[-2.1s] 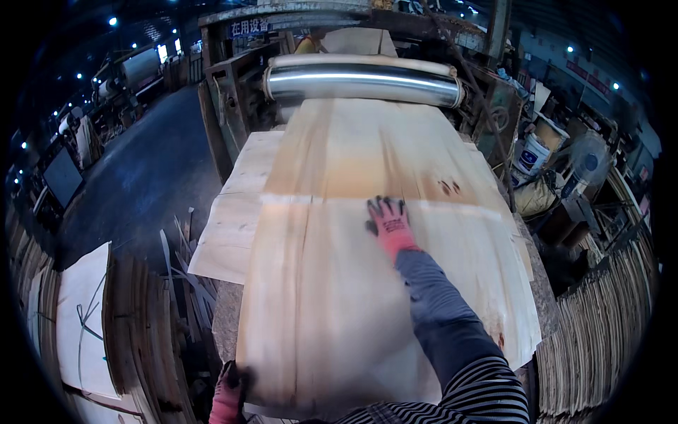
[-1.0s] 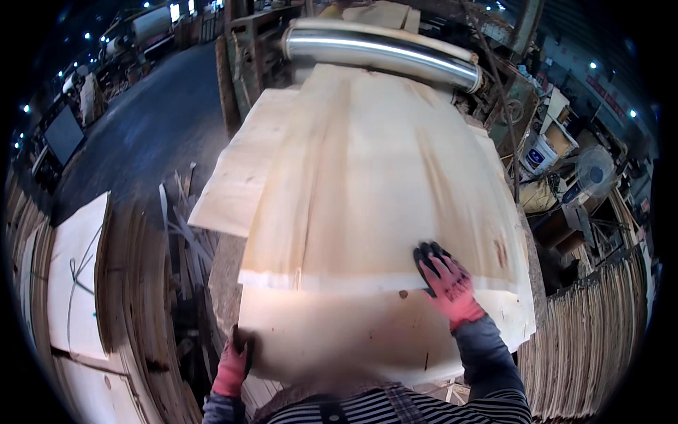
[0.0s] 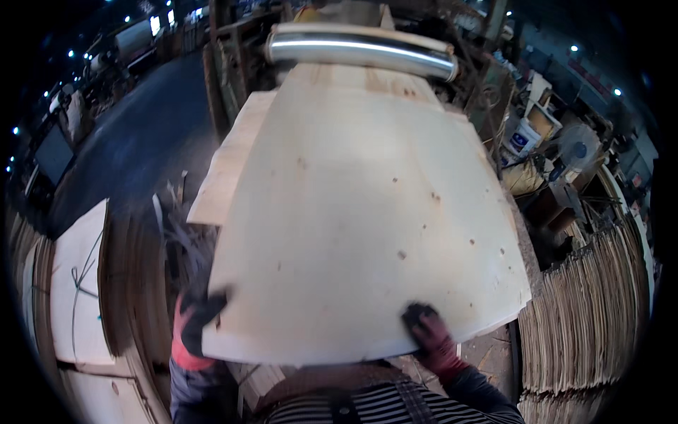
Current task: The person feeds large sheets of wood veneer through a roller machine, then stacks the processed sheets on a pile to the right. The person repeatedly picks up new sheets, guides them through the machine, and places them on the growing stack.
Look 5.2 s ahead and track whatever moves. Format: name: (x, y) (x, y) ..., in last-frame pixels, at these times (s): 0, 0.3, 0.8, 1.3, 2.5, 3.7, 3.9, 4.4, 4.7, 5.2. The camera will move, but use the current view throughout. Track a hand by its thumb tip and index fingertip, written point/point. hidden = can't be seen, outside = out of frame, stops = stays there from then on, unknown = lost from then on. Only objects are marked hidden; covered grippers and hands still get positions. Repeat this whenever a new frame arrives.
pale veneer sheet with dark knots: (366, 212) (343, 195) (377, 127) (384, 87) hidden hidden hidden hidden hidden hidden
pale veneer sheet with dark knots: hidden (349, 313) (349, 313) (391, 208) (388, 115) hidden hidden hidden hidden hidden
plain pale veneer sheet: hidden hidden hidden hidden (369, 250) (379, 156) (388, 133) (368, 86) (368, 86) hidden
plain pale veneer sheet: hidden hidden hidden hidden hidden (346, 324) (346, 324) (384, 210) (354, 210) (347, 186)
left hand: (217, 302)/(220, 267) (237, 296)/(228, 266) (261, 328)/(242, 307) (260, 318)/(259, 308) (268, 331)/(247, 313) (270, 333)/(248, 314) (261, 329)/(244, 309) (255, 325)/(238, 309) (257, 304)/(264, 288) (260, 330)/(243, 313)
right hand: (414, 355)/(411, 323) (484, 298)/(491, 262) (394, 201)/(394, 180) (382, 287)/(386, 257) (379, 185)/(385, 165) (401, 300)/(403, 269) (388, 249)/(391, 222) (369, 251)/(372, 224) (393, 350)/(394, 322) (419, 323)/(422, 293)

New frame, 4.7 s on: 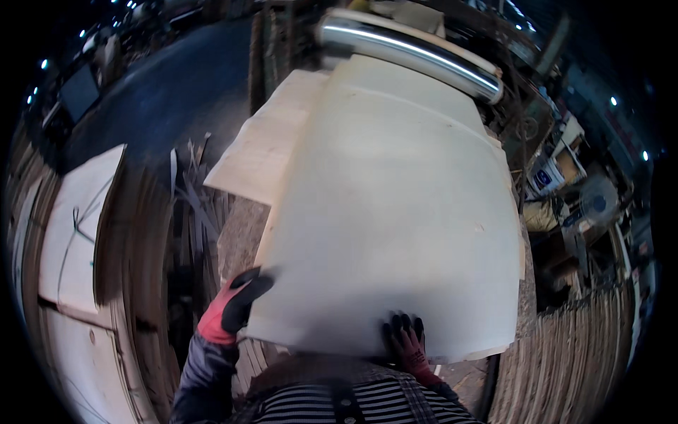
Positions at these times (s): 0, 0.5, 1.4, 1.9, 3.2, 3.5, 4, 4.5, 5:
plain pale veneer sheet: (392, 212) (389, 186) (408, 98) (408, 98) hidden hidden hidden hidden hidden
tan veneer sheet with small knots: hidden (348, 346) (388, 224) (358, 221) hidden hidden hidden hidden hidden
thin bunch of tan knotted veneer sheets: hidden hidden hidden (301, 324) (413, 202) (419, 208) stops
left hand: (269, 288)/(277, 272) (256, 310)/(242, 290) (240, 301)/(236, 282) (239, 236)/(235, 197) (237, 307)/(243, 294) (235, 305)/(244, 295) (250, 290)/(254, 298) stops
right hand: (384, 357)/(393, 329) (419, 336)/(430, 307) (386, 307)/(392, 279) (441, 348)/(449, 316) (386, 352)/(390, 333) (378, 350)/(388, 329) stops

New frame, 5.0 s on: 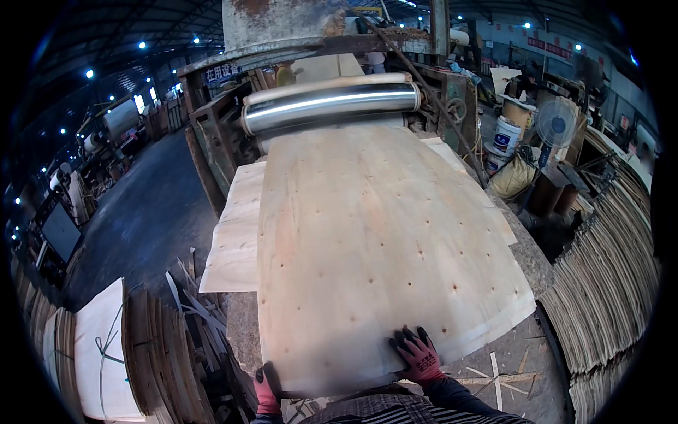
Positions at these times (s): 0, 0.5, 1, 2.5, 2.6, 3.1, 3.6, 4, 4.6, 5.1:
thin bunch of tan knotted veneer sheets: (376, 240) (376, 240) (376, 240) (376, 240) (376, 240) (376, 240) (378, 243) (353, 256) (341, 275) (361, 283)
left hand: (267, 364)/(272, 370) (268, 364)/(273, 371) (269, 364)/(273, 372) (269, 365)/(275, 373) (269, 365)/(275, 373) (269, 364)/(275, 372) (266, 363)/(273, 370) (281, 371)/(259, 362) (257, 376)/(255, 364) (338, 393)/(340, 381)
right hand: (397, 373)/(398, 348) (397, 372)/(397, 347) (397, 372)/(397, 347) (397, 372)/(397, 347) (397, 371)/(397, 347) (398, 372)/(398, 347) (401, 372)/(400, 345) (403, 372)/(410, 344) (397, 381)/(394, 347) outside/(456, 414)

